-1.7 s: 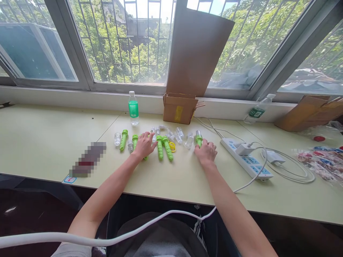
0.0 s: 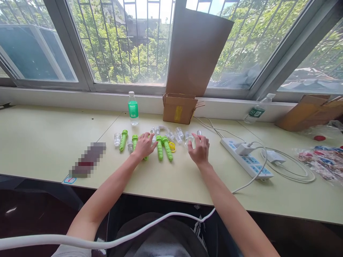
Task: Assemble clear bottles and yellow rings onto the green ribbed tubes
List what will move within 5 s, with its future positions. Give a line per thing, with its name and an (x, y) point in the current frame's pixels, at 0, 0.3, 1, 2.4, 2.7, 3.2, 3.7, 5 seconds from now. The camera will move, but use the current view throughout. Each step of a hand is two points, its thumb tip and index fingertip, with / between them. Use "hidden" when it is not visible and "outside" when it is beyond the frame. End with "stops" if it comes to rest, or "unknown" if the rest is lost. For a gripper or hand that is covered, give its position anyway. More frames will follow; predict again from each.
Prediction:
green ribbed tube with clear bottle attached: (199, 136) (199, 145) stops
green ribbed tube: (168, 148) (168, 148) (169, 149) (170, 145) (172, 139) (171, 139) (168, 142) (166, 145)
yellow ring: hidden hidden hidden hidden (167, 144) (167, 144) hidden (154, 138)
left hand: (157, 143)/(154, 136) (157, 143)/(155, 136) (157, 143)/(155, 136) (157, 143)/(154, 136) (157, 143)/(156, 135) (164, 149)/(165, 141) (165, 149)/(167, 149) (154, 140)/(155, 138)
right hand: (191, 141)/(192, 134) (175, 149)/(174, 141) (169, 157)/(166, 146) (173, 152)/(167, 146) (176, 149)/(169, 143) (175, 149)/(171, 141) (173, 149)/(169, 142) (171, 153)/(167, 146)

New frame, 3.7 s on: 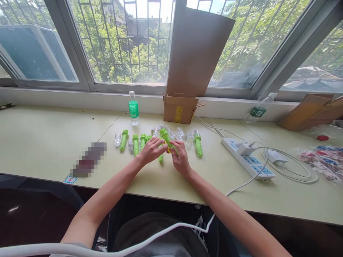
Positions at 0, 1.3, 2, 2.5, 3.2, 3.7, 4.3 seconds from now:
green ribbed tube: (168, 141) (166, 145) (164, 146) (166, 147) (169, 149) stops
yellow ring: hidden (154, 138) (153, 136) (157, 137) (160, 141) stops
left hand: (166, 149)/(167, 148) (154, 140)/(155, 138) (154, 137)/(156, 135) (159, 138)/(159, 135) (163, 144)/(158, 142) stops
right hand: (173, 149)/(170, 142) (172, 153)/(168, 146) (171, 154)/(166, 147) (171, 154)/(165, 147) (170, 153)/(167, 144) stops

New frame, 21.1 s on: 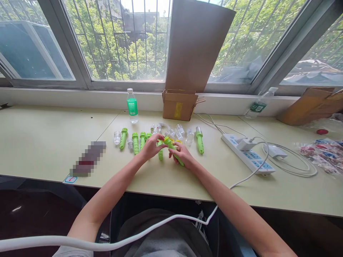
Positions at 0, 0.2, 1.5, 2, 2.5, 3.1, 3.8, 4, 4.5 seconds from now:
right hand: (169, 150)/(169, 149) (168, 150)/(171, 150) (169, 149)/(170, 149) (170, 148)/(169, 152) (170, 148)/(167, 151) (168, 150)/(171, 155) (169, 148)/(170, 156) (169, 148)/(170, 155) (170, 147)/(170, 153)

